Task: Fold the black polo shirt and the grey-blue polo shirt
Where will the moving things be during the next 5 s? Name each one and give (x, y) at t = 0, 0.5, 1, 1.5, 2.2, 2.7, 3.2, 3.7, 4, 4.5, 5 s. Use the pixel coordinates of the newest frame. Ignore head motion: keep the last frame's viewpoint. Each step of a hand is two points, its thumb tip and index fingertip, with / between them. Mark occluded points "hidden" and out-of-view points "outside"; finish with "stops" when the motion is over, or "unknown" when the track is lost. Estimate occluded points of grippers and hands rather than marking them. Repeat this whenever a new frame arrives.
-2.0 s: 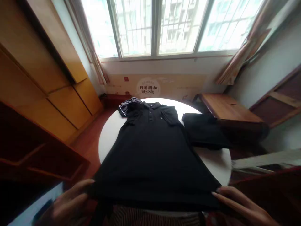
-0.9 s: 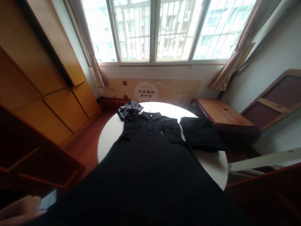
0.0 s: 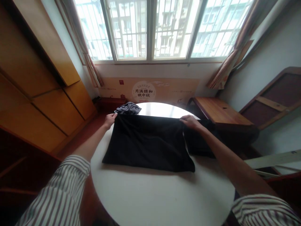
black polo shirt: (149, 143) (150, 142) (152, 140) (153, 141) (152, 140) (152, 141) (150, 150) (149, 163) stops
left hand: (119, 112)/(119, 117) (125, 113)/(124, 114) (119, 154)/(121, 148) (118, 156)/(121, 150) (120, 161)/(127, 160) (113, 157)/(122, 156) (104, 167)/(115, 166) (143, 144)/(147, 138) (141, 136)/(144, 131) (143, 135)/(144, 129) (116, 191)/(129, 179)
right hand: (178, 119)/(179, 123) (177, 118)/(177, 118) (187, 156)/(190, 158) (195, 155)/(196, 164) (177, 128)/(177, 123) (186, 159)/(184, 153) (205, 180)/(191, 175) (152, 145)/(151, 136) (155, 145)/(154, 137) (159, 138)/(157, 131) (199, 195)/(180, 177)

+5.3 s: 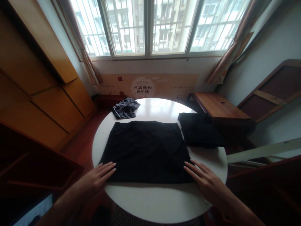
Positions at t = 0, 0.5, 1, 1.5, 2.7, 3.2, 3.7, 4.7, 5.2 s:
black polo shirt: (147, 152) (146, 151) (144, 155) (144, 147) (157, 149) (163, 145) stops
left hand: (99, 179)/(118, 169) (104, 168)/(116, 163) (77, 144)/(86, 137) (123, 115)/(121, 116) (153, 139)/(149, 121) (197, 168)/(191, 143) (151, 121)/(152, 119) (165, 128)/(168, 124) (165, 125)/(167, 120)
right hand: (201, 178)/(183, 167) (192, 171)/(176, 164) (216, 147)/(202, 140) (161, 118)/(162, 114) (158, 121)/(151, 124) (168, 124)/(169, 124) (172, 141)/(175, 129) (150, 181)/(144, 159) (154, 166)/(149, 155)

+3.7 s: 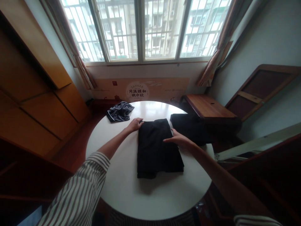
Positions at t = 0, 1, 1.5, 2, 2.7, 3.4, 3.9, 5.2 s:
black polo shirt: (158, 148) (158, 147) (157, 146) (157, 147) (157, 148) (156, 150) (156, 149) (154, 134)
left hand: (144, 123)/(145, 121) (158, 129)/(161, 125) (157, 126)/(160, 121) (149, 125)/(151, 124) (170, 130)/(171, 125) (146, 139)/(139, 139) (146, 139)/(139, 134) (142, 124)/(138, 121)
right hand: (164, 140)/(167, 129) (143, 181)/(137, 160) (146, 166)/(142, 155) (139, 188)/(129, 170) (138, 201)/(129, 177) (165, 140)/(169, 134) (163, 137)/(165, 133) (162, 122)/(165, 117)

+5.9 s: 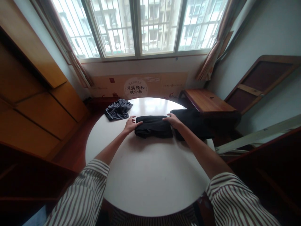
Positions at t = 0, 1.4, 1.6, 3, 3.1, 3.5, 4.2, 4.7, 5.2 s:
black polo shirt: (153, 127) (152, 140) (152, 139) (157, 171) (156, 170) (157, 169) (145, 146) (145, 147) (145, 152)
left hand: (143, 123)/(135, 117) (140, 131)/(137, 128) (139, 129)/(137, 127) (147, 146)/(150, 145) (146, 135)/(147, 137) (157, 151)/(157, 144) (124, 126)/(128, 124) (139, 117)/(137, 116) (141, 117)/(144, 119)
right hand: (161, 119)/(166, 115) (156, 128)/(159, 124) (158, 127)/(162, 126) (160, 140)/(159, 134) (162, 131)/(161, 128) (162, 136)/(159, 134) (166, 128)/(165, 125) (162, 129)/(161, 128) (152, 135)/(151, 120)

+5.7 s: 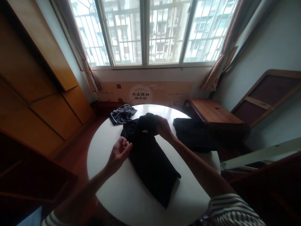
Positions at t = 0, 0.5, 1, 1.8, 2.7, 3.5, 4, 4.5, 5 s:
black polo shirt: (149, 156) (153, 136) (142, 146) (141, 143) (143, 134) (143, 134) (144, 134) (144, 158) (143, 158)
left hand: (133, 144)/(125, 146) (147, 140)/(147, 139) (124, 121)/(127, 113) (134, 115)/(135, 114) (138, 161)/(141, 150) (125, 150)/(130, 147) (120, 150)/(124, 147) (120, 157)/(121, 161) (126, 120)/(124, 121)
right hand: (154, 124)/(153, 124) (166, 104)/(163, 103) unknown

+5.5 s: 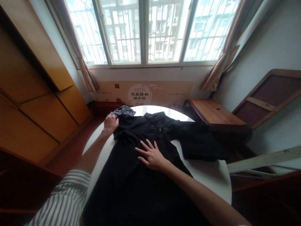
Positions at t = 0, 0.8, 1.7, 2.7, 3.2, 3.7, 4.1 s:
black polo shirt: (143, 166) (147, 159) (151, 161) (152, 159) (151, 157) (149, 162) (151, 169)
left hand: (117, 120)/(116, 119) (143, 109)/(142, 105) (148, 124)/(144, 119) (139, 118)/(138, 115) (141, 117)/(143, 114) (107, 207)/(121, 195) (106, 212)/(111, 209)
right hand: (138, 160)/(136, 149) (137, 162)/(133, 151) (169, 124)/(171, 120) (165, 119)/(169, 117) (166, 116)/(165, 115) (202, 218)/(185, 203) unknown

